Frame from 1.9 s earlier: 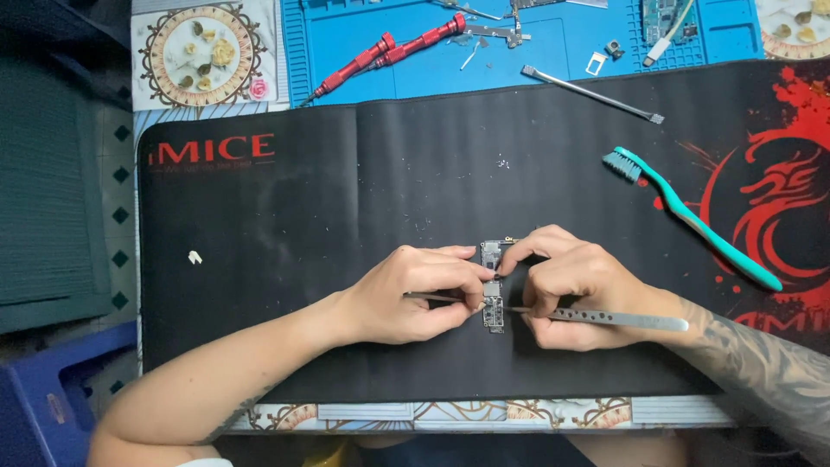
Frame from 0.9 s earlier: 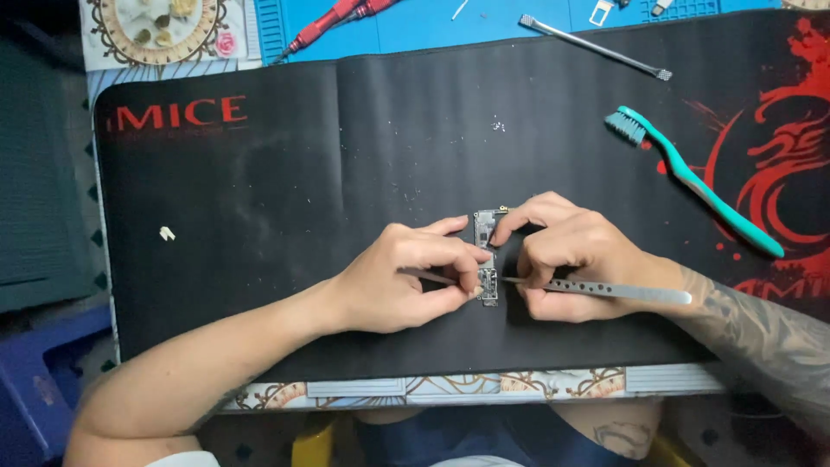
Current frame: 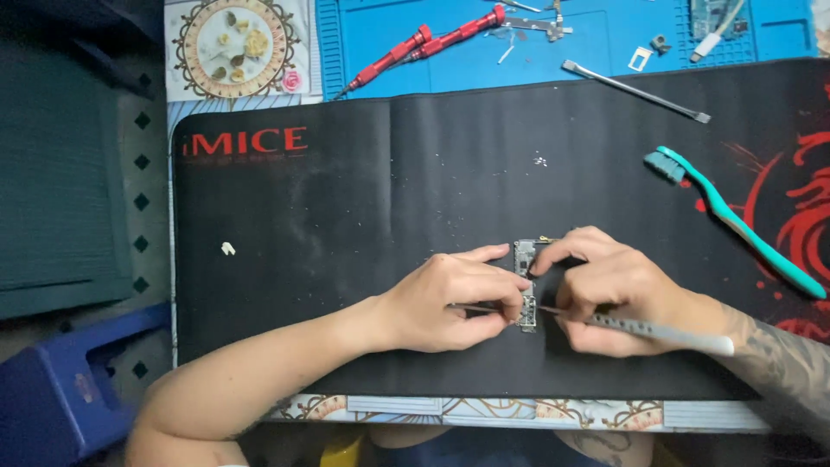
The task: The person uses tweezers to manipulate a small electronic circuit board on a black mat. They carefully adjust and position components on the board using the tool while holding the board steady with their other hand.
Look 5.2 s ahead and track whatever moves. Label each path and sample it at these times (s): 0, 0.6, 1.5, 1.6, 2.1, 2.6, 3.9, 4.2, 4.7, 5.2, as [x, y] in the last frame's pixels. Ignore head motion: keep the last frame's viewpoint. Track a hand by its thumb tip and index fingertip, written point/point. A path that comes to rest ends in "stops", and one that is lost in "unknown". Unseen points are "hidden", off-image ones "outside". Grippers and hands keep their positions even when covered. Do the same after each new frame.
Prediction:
left hand: [503, 310]/[506, 323] [523, 315]/[516, 314] [518, 317]/[516, 315] [516, 314]/[513, 317] [519, 308]/[514, 313] stops
right hand: [555, 315]/[592, 324] [563, 321]/[584, 332] [556, 317]/[575, 330] [561, 322]/[580, 326] [570, 318]/[588, 322] [574, 316]/[594, 325] stops

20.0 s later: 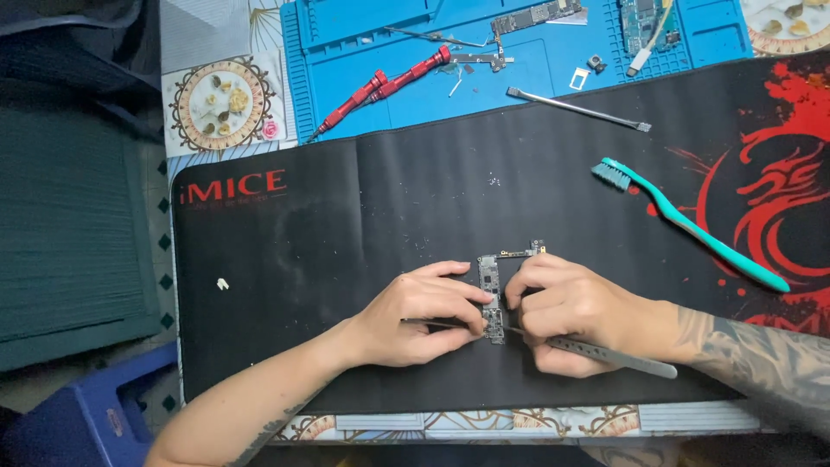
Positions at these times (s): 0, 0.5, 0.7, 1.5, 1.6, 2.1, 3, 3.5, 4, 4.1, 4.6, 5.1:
right hand: [525, 338]/[543, 351] [524, 341]/[541, 352] [526, 341]/[542, 353] [523, 344]/[556, 354] [523, 342]/[557, 353] [523, 347]/[556, 354] [536, 346]/[564, 356] [524, 345]/[556, 357] [523, 349]/[554, 356] [523, 347]/[554, 357] [524, 343]/[542, 356] [523, 343]/[539, 353]

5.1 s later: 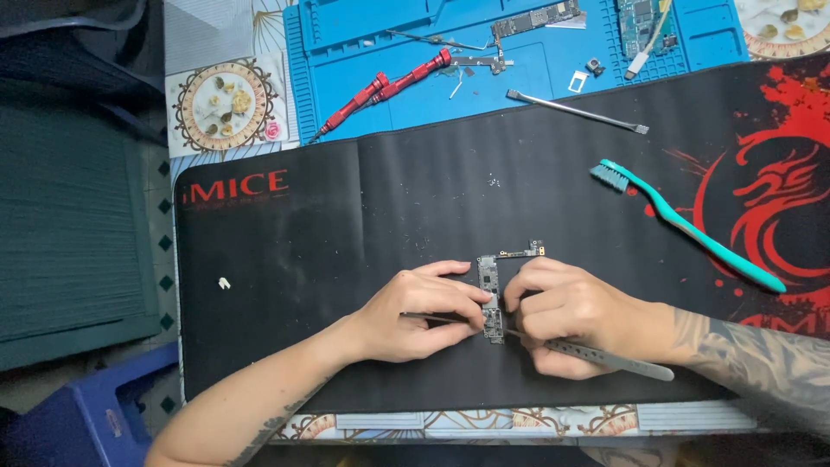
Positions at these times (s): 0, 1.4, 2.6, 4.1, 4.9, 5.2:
silver perforated tweezers: [587, 353] [586, 353] [585, 354] [585, 355] [581, 312] [542, 338]
thin dark metal tool: [438, 317] [438, 317] [439, 317] [440, 319] [427, 305] [405, 275]
left hand: [473, 325]/[482, 330] [474, 326]/[483, 327] [474, 326]/[482, 330] [474, 326]/[482, 331] [469, 311]/[469, 310] [445, 268]/[435, 263]
right hand: [523, 341]/[538, 352] [523, 340]/[540, 351] [520, 344]/[541, 353] [523, 344]/[541, 355] [518, 294]/[508, 293] [492, 326]/[480, 322]

